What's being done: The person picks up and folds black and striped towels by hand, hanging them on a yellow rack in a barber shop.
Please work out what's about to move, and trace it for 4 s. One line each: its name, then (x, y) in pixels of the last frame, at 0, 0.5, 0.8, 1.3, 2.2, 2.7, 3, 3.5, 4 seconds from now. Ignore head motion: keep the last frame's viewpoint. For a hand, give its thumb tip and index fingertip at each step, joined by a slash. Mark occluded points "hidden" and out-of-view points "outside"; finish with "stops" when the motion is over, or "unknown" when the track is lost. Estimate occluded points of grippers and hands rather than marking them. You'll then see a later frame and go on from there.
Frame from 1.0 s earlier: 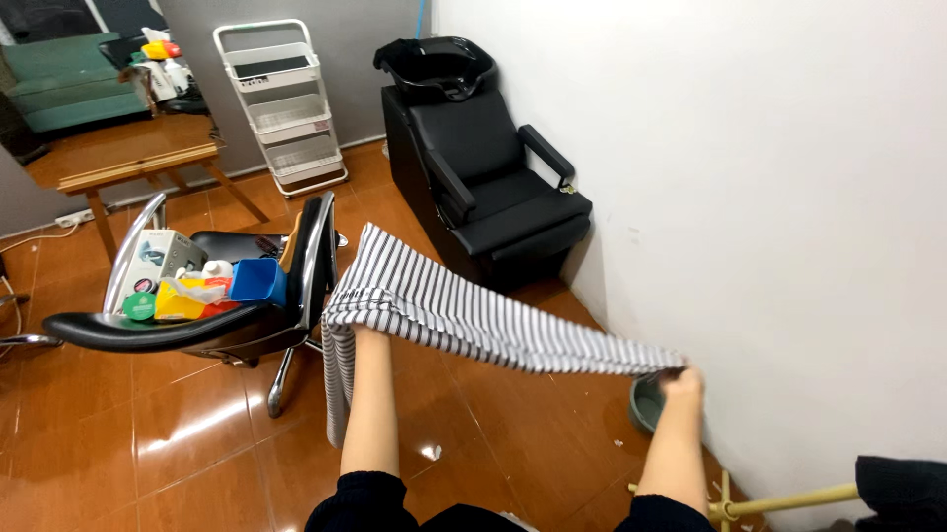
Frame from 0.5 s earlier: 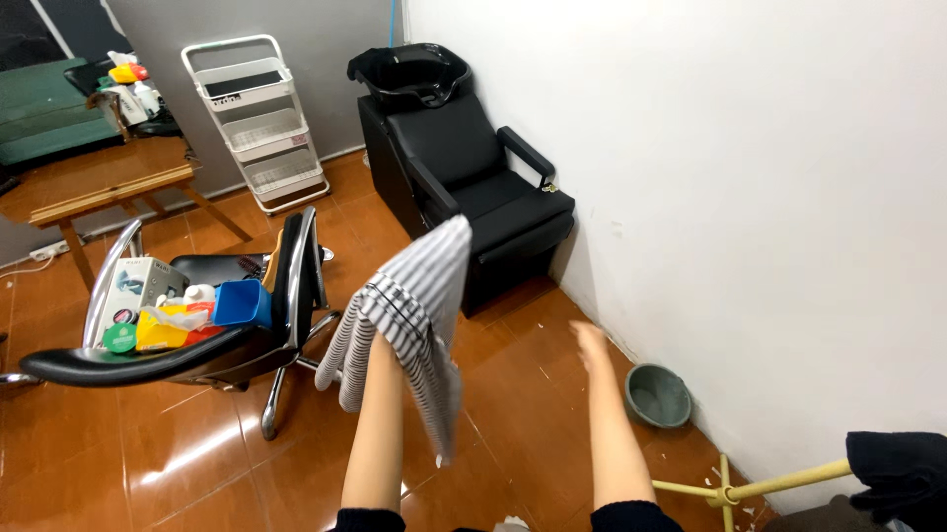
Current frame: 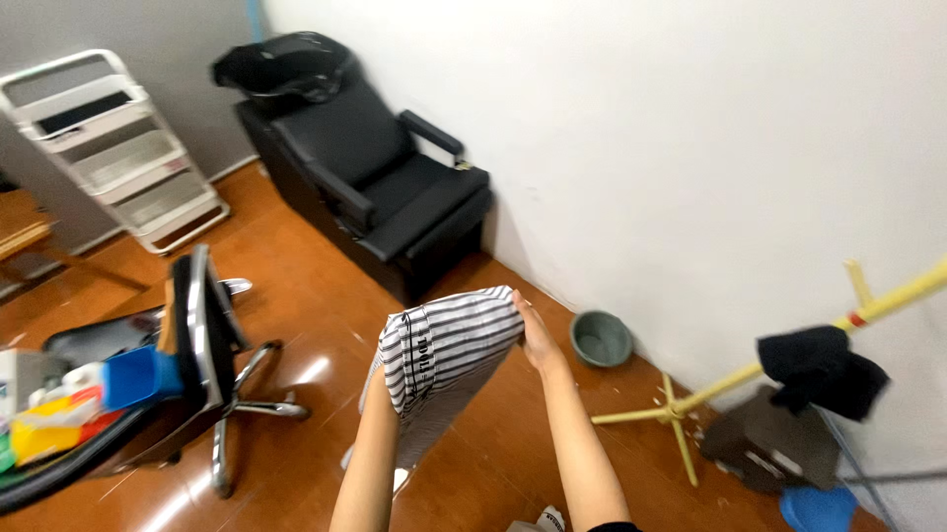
black and white striped towel: (441, 362) (590, 394) (667, 392) (748, 329) (844, 269) (887, 280) (855, 309) (835, 324) (828, 299)
left hand: (417, 320)/(426, 321) (577, 340)/(585, 343) (617, 318)/(645, 332) (746, 272)/(733, 275) (887, 235)/(887, 243) (938, 257)/(936, 263) (915, 293)/(890, 298) (858, 294)/(829, 286) (749, 290)/(747, 282)
right hand: (520, 295)/(497, 301) (658, 358)/(658, 347) (720, 375)/(724, 367) (824, 323)/(807, 319) (910, 279)/(903, 281) outside (902, 302)/outside (867, 328)/(901, 308) (817, 320)/(814, 312)

